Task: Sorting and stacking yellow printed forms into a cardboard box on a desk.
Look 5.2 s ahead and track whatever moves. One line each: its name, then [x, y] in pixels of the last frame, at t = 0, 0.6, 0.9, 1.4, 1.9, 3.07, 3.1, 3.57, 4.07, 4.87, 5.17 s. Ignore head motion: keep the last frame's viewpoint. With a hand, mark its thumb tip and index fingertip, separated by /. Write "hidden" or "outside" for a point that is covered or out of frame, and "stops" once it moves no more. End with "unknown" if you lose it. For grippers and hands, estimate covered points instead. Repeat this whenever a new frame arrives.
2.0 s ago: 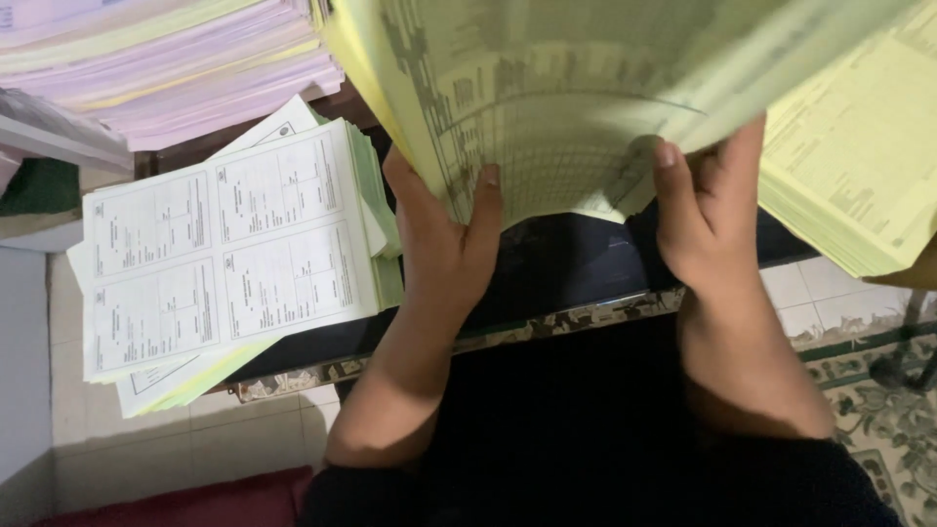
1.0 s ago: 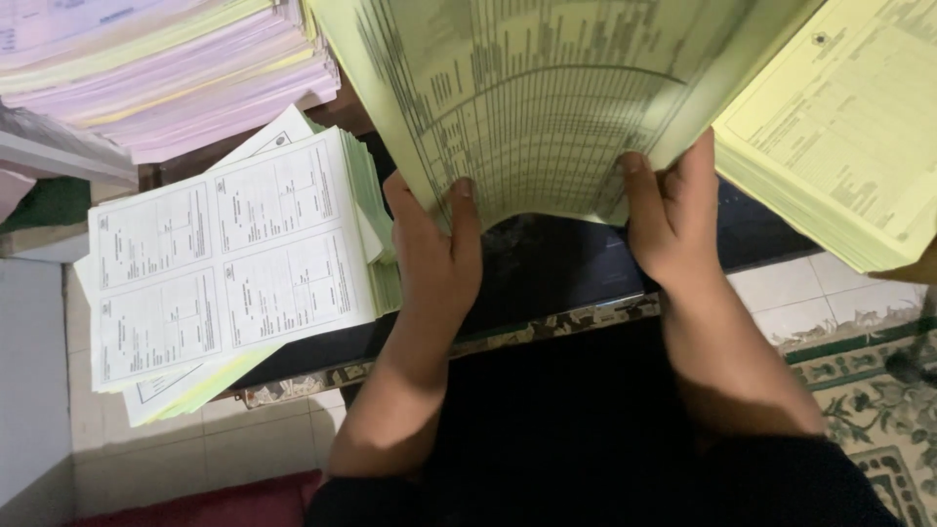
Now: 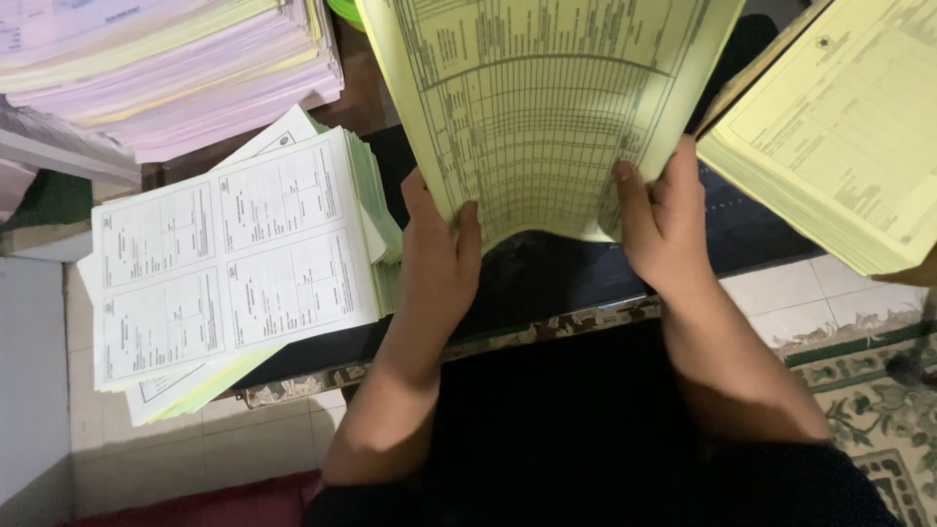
stack of yellow printed forms: [545, 88] [650, 94] [613, 127] [628, 167] [613, 171] [630, 168] [636, 175] [753, 286] [807, 246] [871, 158] [876, 155]
left hand: [471, 203]/[443, 155] [460, 198]/[428, 162] [406, 220]/[369, 181] [449, 228]/[418, 200] [450, 209]/[417, 185] [461, 208]/[444, 168] [464, 208]/[449, 166] [551, 313]/[572, 278] [613, 296]/[633, 274] [777, 240]/[769, 213] [789, 225]/[763, 216]
right hand: [636, 163]/[635, 116] [658, 175]/[697, 151] [775, 163]/[826, 146] [772, 186]/[853, 122] [757, 179]/[790, 148] [752, 215]/[746, 211] [758, 219]/[749, 229] [909, 286]/[879, 258] outside [811, 308]/[852, 295] [783, 301]/[846, 277]

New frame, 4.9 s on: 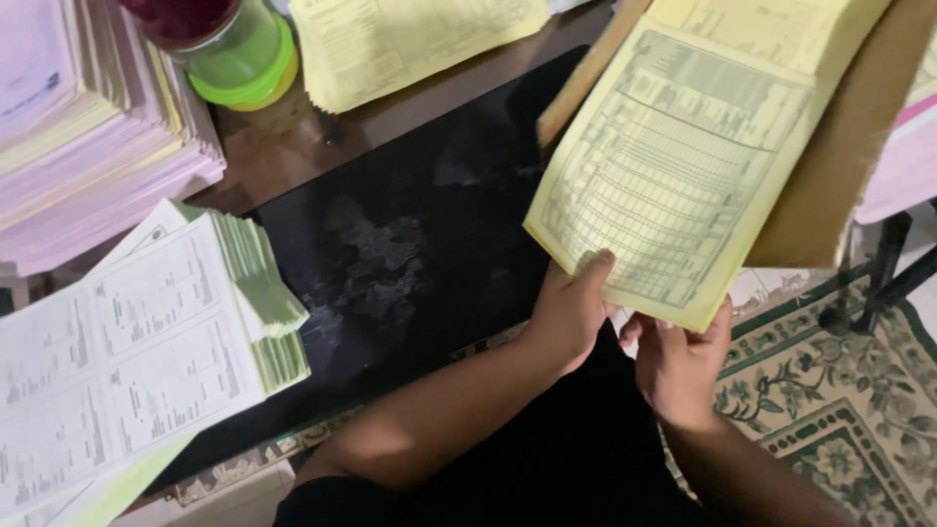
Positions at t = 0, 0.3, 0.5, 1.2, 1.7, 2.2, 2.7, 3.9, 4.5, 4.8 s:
stack of yellow printed forms: [676, 168] [683, 163] [687, 146] [700, 117] [694, 122] [688, 133] [700, 105] [663, 138] stops
left hand: [613, 254]/[612, 228] [623, 239]/[613, 229] [648, 265]/[634, 259] [542, 218]/[526, 123] [573, 215]/[558, 122] [564, 215]/[550, 132] [560, 175]/[551, 143] [553, 186]/[523, 127] [487, 316]/[472, 294] [414, 355]/[391, 359]
right hand: [661, 308]/[692, 290] [641, 305]/[687, 274] [663, 281]/[700, 262] [754, 287]/[834, 259] [669, 266]/[779, 209] [671, 276]/[787, 244] [717, 239]/[822, 240] [705, 273]/[799, 276] [559, 359]/[573, 368] [370, 179]/[340, 137]

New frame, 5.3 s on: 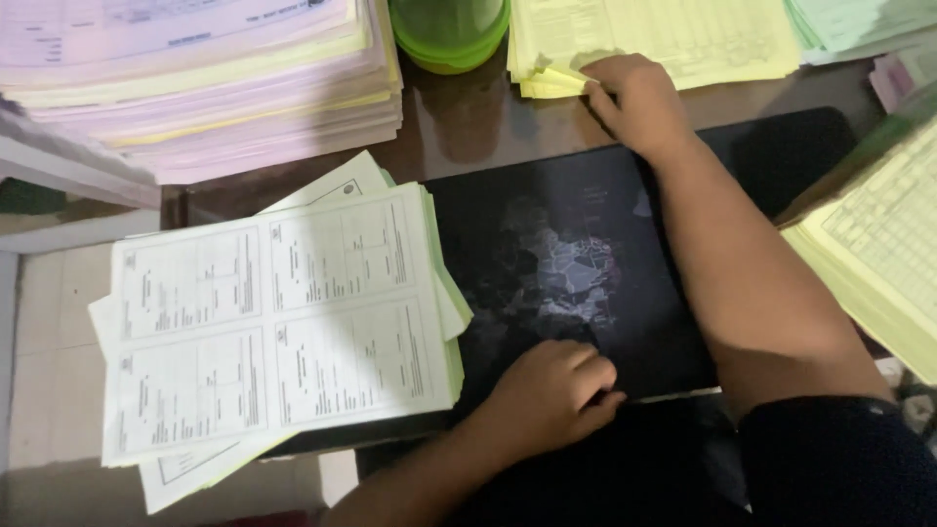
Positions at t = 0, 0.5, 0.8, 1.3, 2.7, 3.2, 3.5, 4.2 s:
stack of yellow printed forms: [651, 29] [656, 37] [657, 31] [653, 18] [656, 256] [648, 288] [648, 319] [744, 213]
left hand: [620, 401]/[600, 391] [623, 393]/[603, 385] [620, 388]/[605, 382] [621, 386]/[607, 380] [536, 332]/[549, 290] [554, 330]/[545, 292] [588, 345]/[573, 298] [619, 315]/[567, 258]
right hand: [588, 83]/[583, 69] [615, 63]/[600, 37] [603, 71]/[581, 58] [597, 62]/[592, 28] [725, 327]/[729, 312] [817, 314]/[803, 255] [730, 317]/[702, 268] [863, 258]/outside

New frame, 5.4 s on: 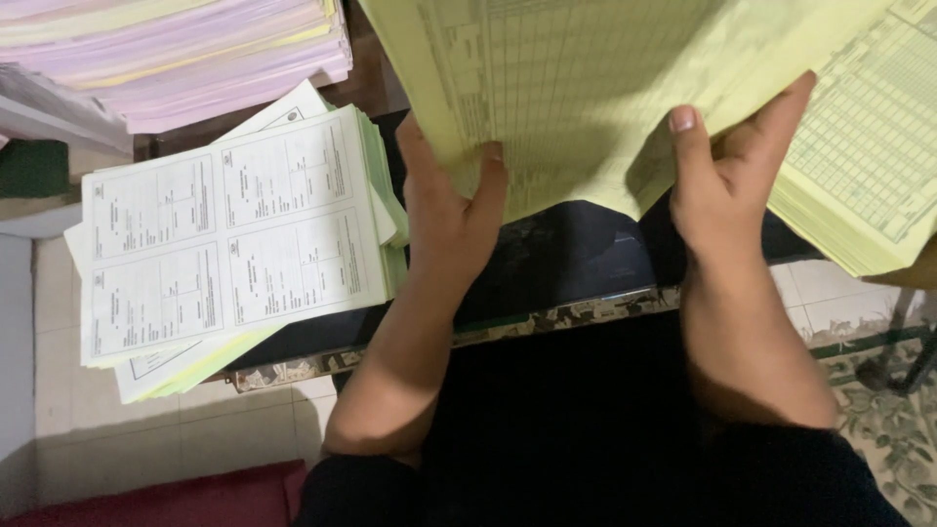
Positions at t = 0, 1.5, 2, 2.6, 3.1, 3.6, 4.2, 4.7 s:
stack of yellow printed forms: [600, 73] [612, 130] [644, 133] [637, 138] [640, 140] [624, 103] [630, 111] [631, 103]
left hand: [485, 147]/[440, 99] [459, 194]/[426, 150] [452, 187]/[431, 171] [453, 186]/[429, 169] [454, 186]/[429, 169] [461, 183]/[449, 153] [464, 184]/[449, 137] [466, 186]/[455, 142]
right hand: [685, 113]/[786, 59] [758, 175]/[831, 119] [779, 169]/[856, 109] [779, 169]/[864, 122] [776, 169]/[822, 139] [752, 173]/[777, 143] [742, 169]/[774, 132] [747, 168]/[757, 146]

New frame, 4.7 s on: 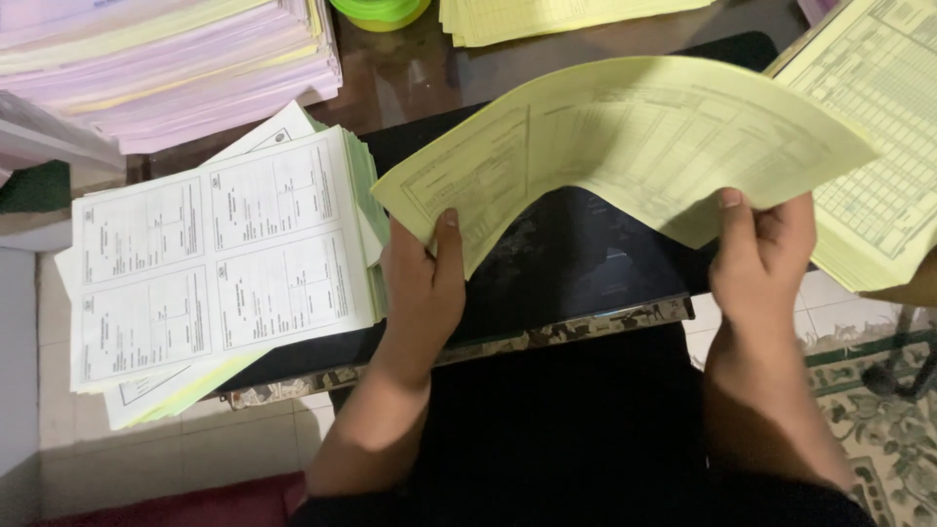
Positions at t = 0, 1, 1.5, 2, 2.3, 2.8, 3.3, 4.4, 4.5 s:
stack of yellow printed forms: [615, 129] [639, 145] [647, 133] [615, 78] [593, 79] [669, 106] [878, 164] outside [929, 109]
left hand: [450, 215]/[438, 170] [488, 260]/[452, 211] [513, 240]/[502, 195] [508, 200]/[492, 162] [493, 202]/[483, 161] [546, 206]/[555, 176] [726, 207]/[713, 164] [758, 247]/[746, 98] [756, 229]/[746, 93]
right hand: [736, 190]/[746, 168] [678, 231]/[715, 179] [737, 182]/[768, 110] [688, 181]/[727, 114] [659, 190]/[685, 135] [706, 239]/[722, 188] [863, 296]/[859, 247] [844, 290]/outside [821, 290]/outside

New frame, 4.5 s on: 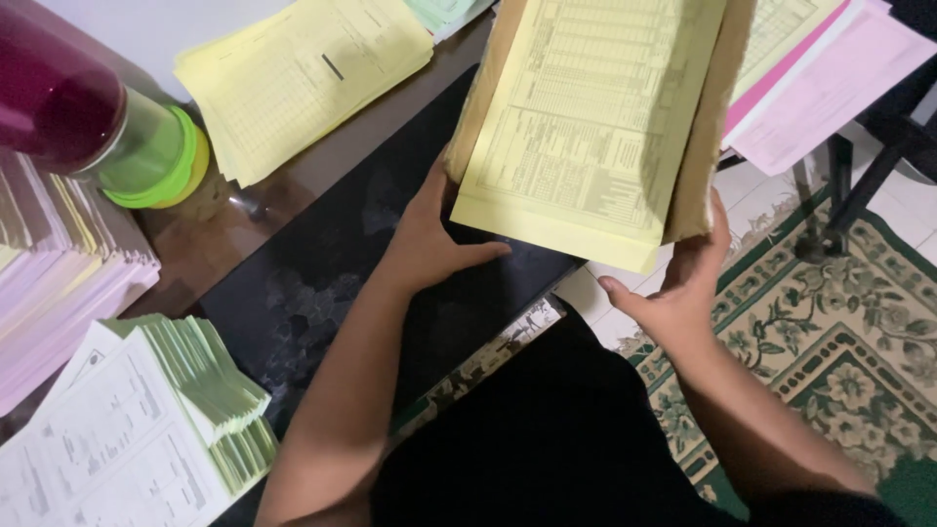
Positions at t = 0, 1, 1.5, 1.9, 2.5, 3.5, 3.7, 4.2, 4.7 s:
long yellow forms with a logo: hidden [568, 225] [559, 241] [519, 319] [623, 54] [571, 106] [577, 98] [579, 83] [571, 91]
left hand: [515, 250]/[454, 140] [516, 221]/[482, 194] [533, 203]/[541, 180] [531, 201]/[526, 187] [369, 120]/[412, 102] [444, 160]/[447, 126] [488, 209]/[453, 124] [504, 206]/[455, 127] [490, 191]/[441, 125]
right hand: [596, 273]/[716, 187] [591, 275]/[620, 273] [588, 272]/[589, 274] [669, 471]/[646, 450] [809, 88]/[787, 74] [670, 246]/[721, 154] [619, 251]/[693, 182] [608, 239]/[680, 186] [637, 239]/[732, 214]

